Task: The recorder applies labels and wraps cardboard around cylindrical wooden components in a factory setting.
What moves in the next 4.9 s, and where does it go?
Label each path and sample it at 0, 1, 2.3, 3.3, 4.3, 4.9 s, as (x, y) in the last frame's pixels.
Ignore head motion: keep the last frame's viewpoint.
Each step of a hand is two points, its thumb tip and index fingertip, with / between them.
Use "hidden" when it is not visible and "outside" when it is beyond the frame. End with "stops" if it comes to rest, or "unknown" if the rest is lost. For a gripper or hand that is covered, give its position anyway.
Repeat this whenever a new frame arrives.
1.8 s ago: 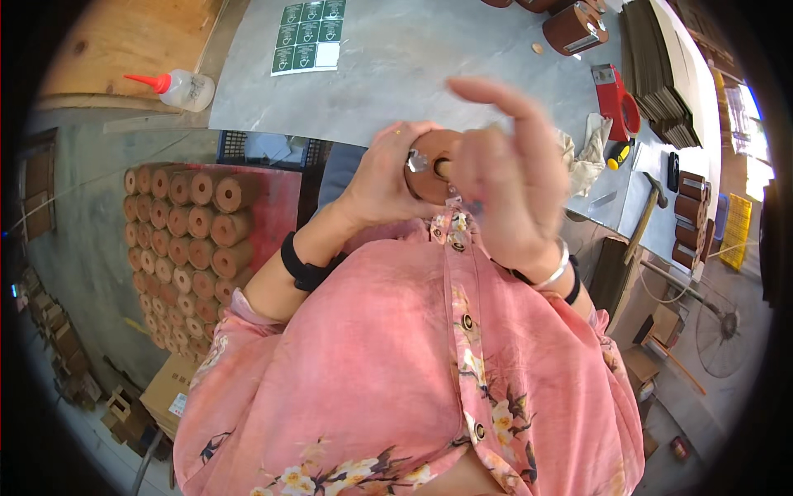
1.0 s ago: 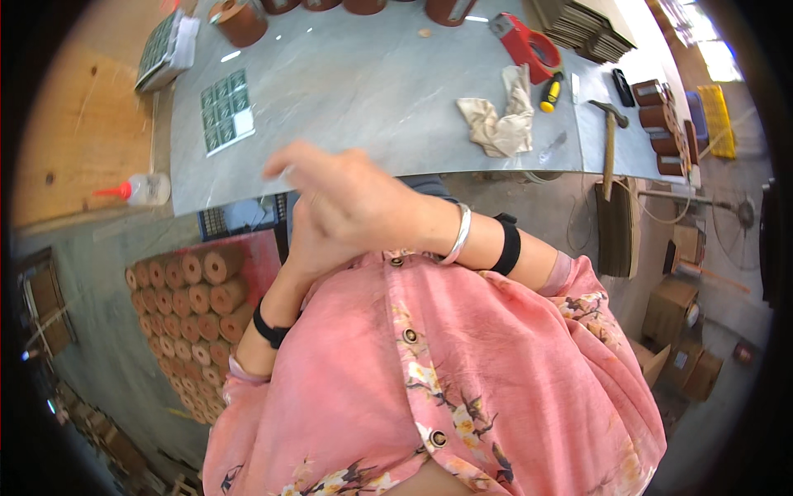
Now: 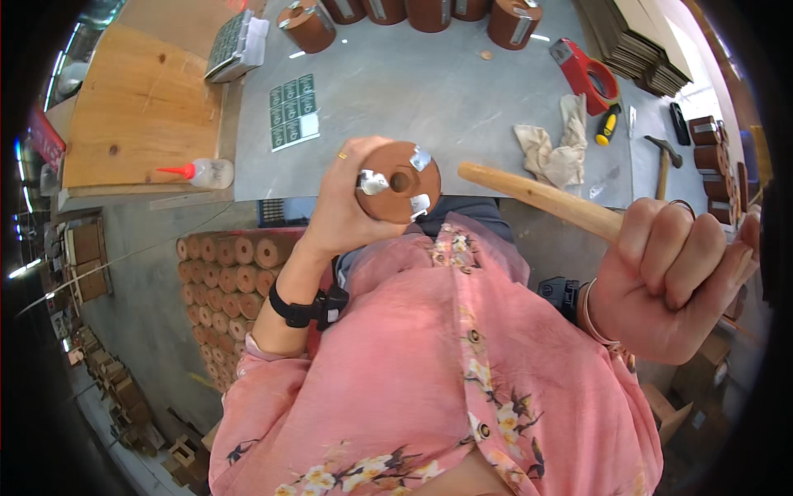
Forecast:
brown wooden cylinder with metal brackets: (398, 182) (418, 188) (394, 196) (387, 204) (315, 185) (319, 193)
wooden stick: (570, 208) hidden (621, 146) (629, 152) stops
left hand: (408, 210)/(399, 138) (442, 237)/(436, 178) (420, 226)/(377, 157) (411, 227)/(370, 163) (271, 180)/(315, 157) (289, 183)/(326, 165)
right hand: (732, 271)/(754, 190) (397, 245)/(363, 219) (701, 181)/(701, 153) (636, 179)/(643, 173) (635, 168)/(643, 160) (604, 155)/(618, 145)

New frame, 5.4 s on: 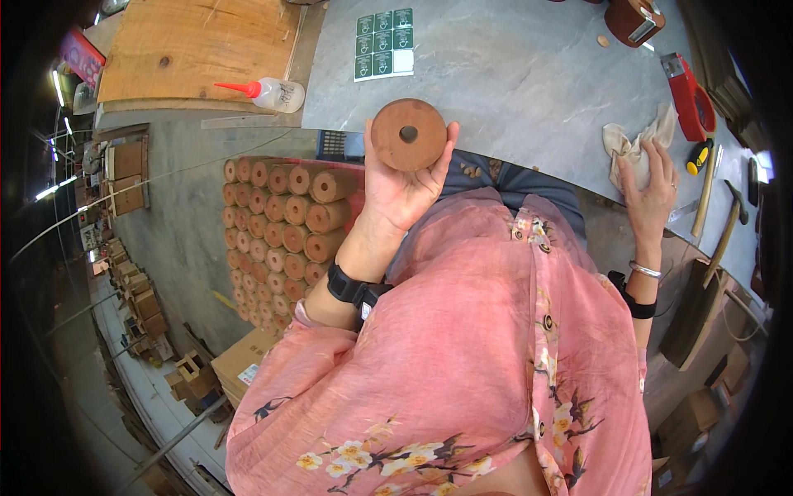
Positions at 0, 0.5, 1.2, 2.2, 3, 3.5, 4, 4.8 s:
brown wooden cylinder with metal brackets: (409, 134) (420, 116) (438, 87) (493, 231) (524, 152) (539, 84) (537, 77) (537, 77)
off-white cloth: (637, 151) (426, 72) (652, 130) (653, 148) stops
sheet of green labels: (384, 45) (384, 45) (384, 45) (384, 45) (384, 45) (384, 45) (279, 72) (469, 58)
left hand: (380, 120)/(420, 109) (399, 74)/(456, 64) (392, 65)/(446, 60) (507, 246)/(501, 159) (519, 211)/(512, 97) (422, 161)/(404, 99) (317, 112)/(316, 106) (399, 102)/(391, 70)
right hand: (632, 159)/(651, 142) (444, 131)/(417, 96) (646, 149)/(661, 125) (499, 221)/(537, 173) (504, 180)/(550, 120) (523, 118)/(562, 68) (592, 135)/(628, 102) (508, 96)/(520, 57)

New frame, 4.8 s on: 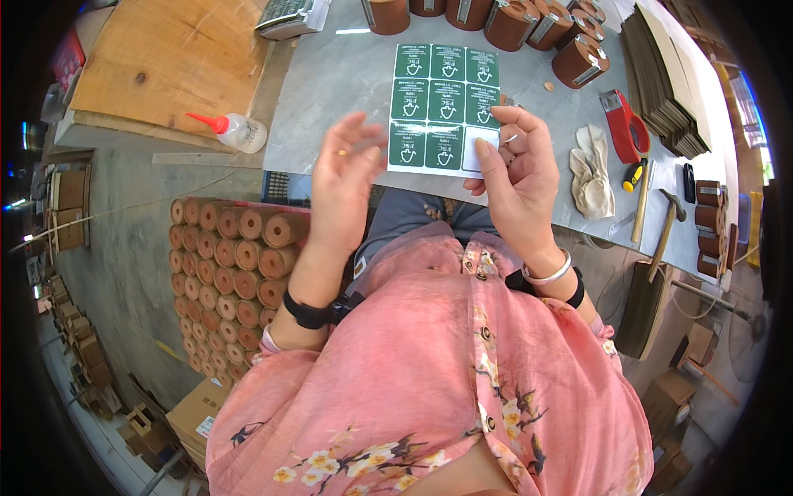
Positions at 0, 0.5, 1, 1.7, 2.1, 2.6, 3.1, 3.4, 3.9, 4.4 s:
brown wooden cylinder with metal brackets: (507, 109) (507, 109) (507, 109) (507, 109) (507, 109) (507, 109) (507, 109) (507, 109) (497, 147) (480, 149)
sheet of green labels: (444, 109) (407, 114) (380, 139) (360, 104) (340, 98) stops
small green label: (444, 146) (424, 142) (441, 133) (464, 121) (444, 139) (420, 160) (456, 166) (551, 162) (537, 159) (483, 150)
left hand: (374, 148)/(364, 115) (391, 150)/(389, 152) (406, 170)/(404, 159) (352, 135)/(356, 132) (387, 139)/(378, 137) (414, 157)/(419, 162) (443, 177)/(447, 166) (494, 176)/(463, 99) (460, 115)/(483, 119) (456, 122)/(477, 124)
right hand: (480, 145)/(492, 111) (434, 173)/(445, 158) (436, 180)/(436, 169) (482, 132)/(482, 129) (463, 157)/(463, 153) (434, 183)/(437, 170) (467, 174)/(475, 167) (551, 167)/(556, 170) (541, 159)/(543, 163) (489, 144)/(494, 150)

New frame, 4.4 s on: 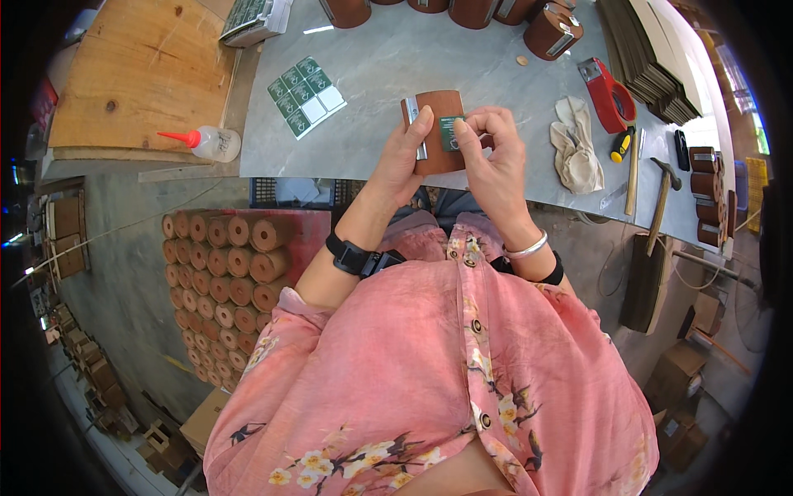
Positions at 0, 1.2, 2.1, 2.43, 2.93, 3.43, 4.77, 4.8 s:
brown wooden cylinder with metal brackets: (435, 131) (433, 131) (433, 133) (440, 137) (449, 146) (432, 133) (426, 132) (425, 132)
small green label: (452, 133) (446, 129) (440, 132) (445, 139) (443, 148) (419, 131) (410, 133) (409, 134)
left hand: (421, 107)/(447, 107) (418, 109)/(446, 111) (427, 119)/(448, 113) (395, 99)/(450, 111) (433, 149)/(451, 133) (392, 106)/(437, 114) (397, 138)/(429, 120) (398, 140)/(430, 122)
right hand: (458, 125)/(464, 131) (451, 124)/(463, 128) (449, 120)/(466, 106) (432, 117)/(443, 99) (446, 146)/(459, 106) (577, 114)/(589, 100) (694, 92)/(716, 102) (694, 96)/(717, 101)

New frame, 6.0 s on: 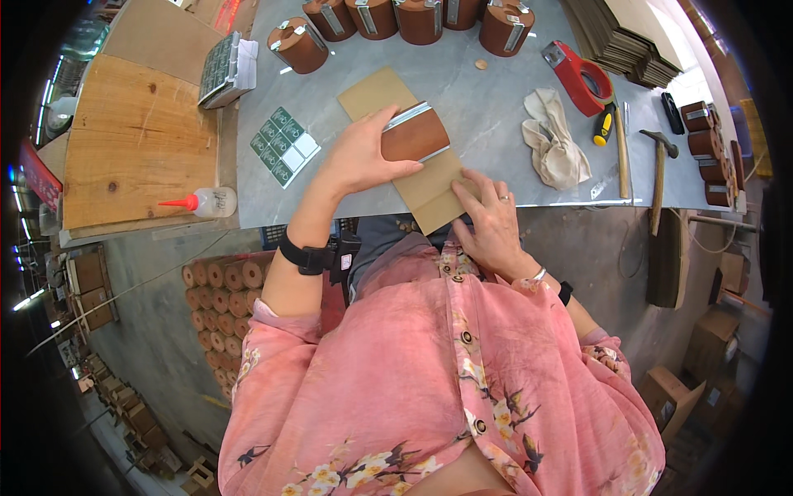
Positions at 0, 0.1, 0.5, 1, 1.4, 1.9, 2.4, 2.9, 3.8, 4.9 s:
brown wooden cylinder with metal brackets: (413, 136) (412, 135) (404, 132) (407, 131) (410, 128) (412, 128) (410, 128) (396, 132) (406, 129) (409, 124)
brown cardboard strip: (409, 161) (409, 161) (411, 159) (415, 158) (418, 154) (418, 154) (403, 146) stops
left hand: (413, 168)/(398, 102) (414, 171)/(397, 109) (411, 157)/(389, 114) (391, 122)/(391, 106) (388, 112)/(397, 104) (390, 111)/(396, 105) (393, 119)/(398, 114) (388, 127)/(403, 123) (397, 136)/(393, 127) (388, 126)/(397, 132)
right hand: (461, 220)/(458, 185) (462, 220)/(458, 186) (465, 220)/(457, 186) (465, 219)/(458, 184) (470, 215)/(460, 182) (479, 207)/(463, 183) (434, 139)/(426, 133) (422, 134)/(418, 127) (419, 122)/(421, 119) (436, 109)/(424, 94)

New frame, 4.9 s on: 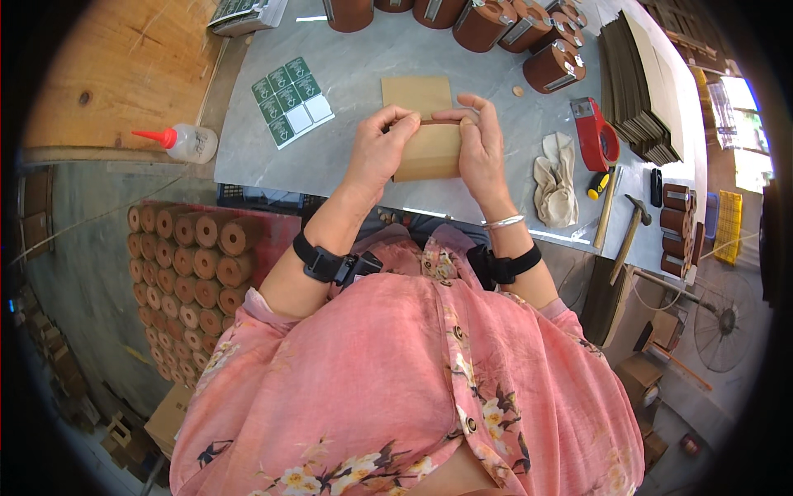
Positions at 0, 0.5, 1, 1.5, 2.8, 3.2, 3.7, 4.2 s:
brown wooden cylinder with metal brackets: (436, 123) (443, 122) hidden hidden (434, 179) (459, 213) (464, 178) (470, 138)
brown cardboard strip: (428, 143) (421, 130) (429, 111) (432, 148) (431, 179) (446, 196) (452, 164) (456, 177)
left hand: (417, 118)/(421, 126) (419, 112)/(419, 120) (383, 127)/(371, 117) (436, 153)/(430, 136) (446, 216)/(437, 145) (441, 210)/(465, 162) (426, 180)/(402, 111) (466, 207)/(458, 148)
right hand: (468, 119)/(461, 99) (409, 181)/(423, 135) (389, 112)/(427, 88) (429, 109)/(421, 121) (458, 159)/(443, 147) (470, 178)/(459, 177) (458, 188)/(481, 146) (458, 196)/(479, 145)

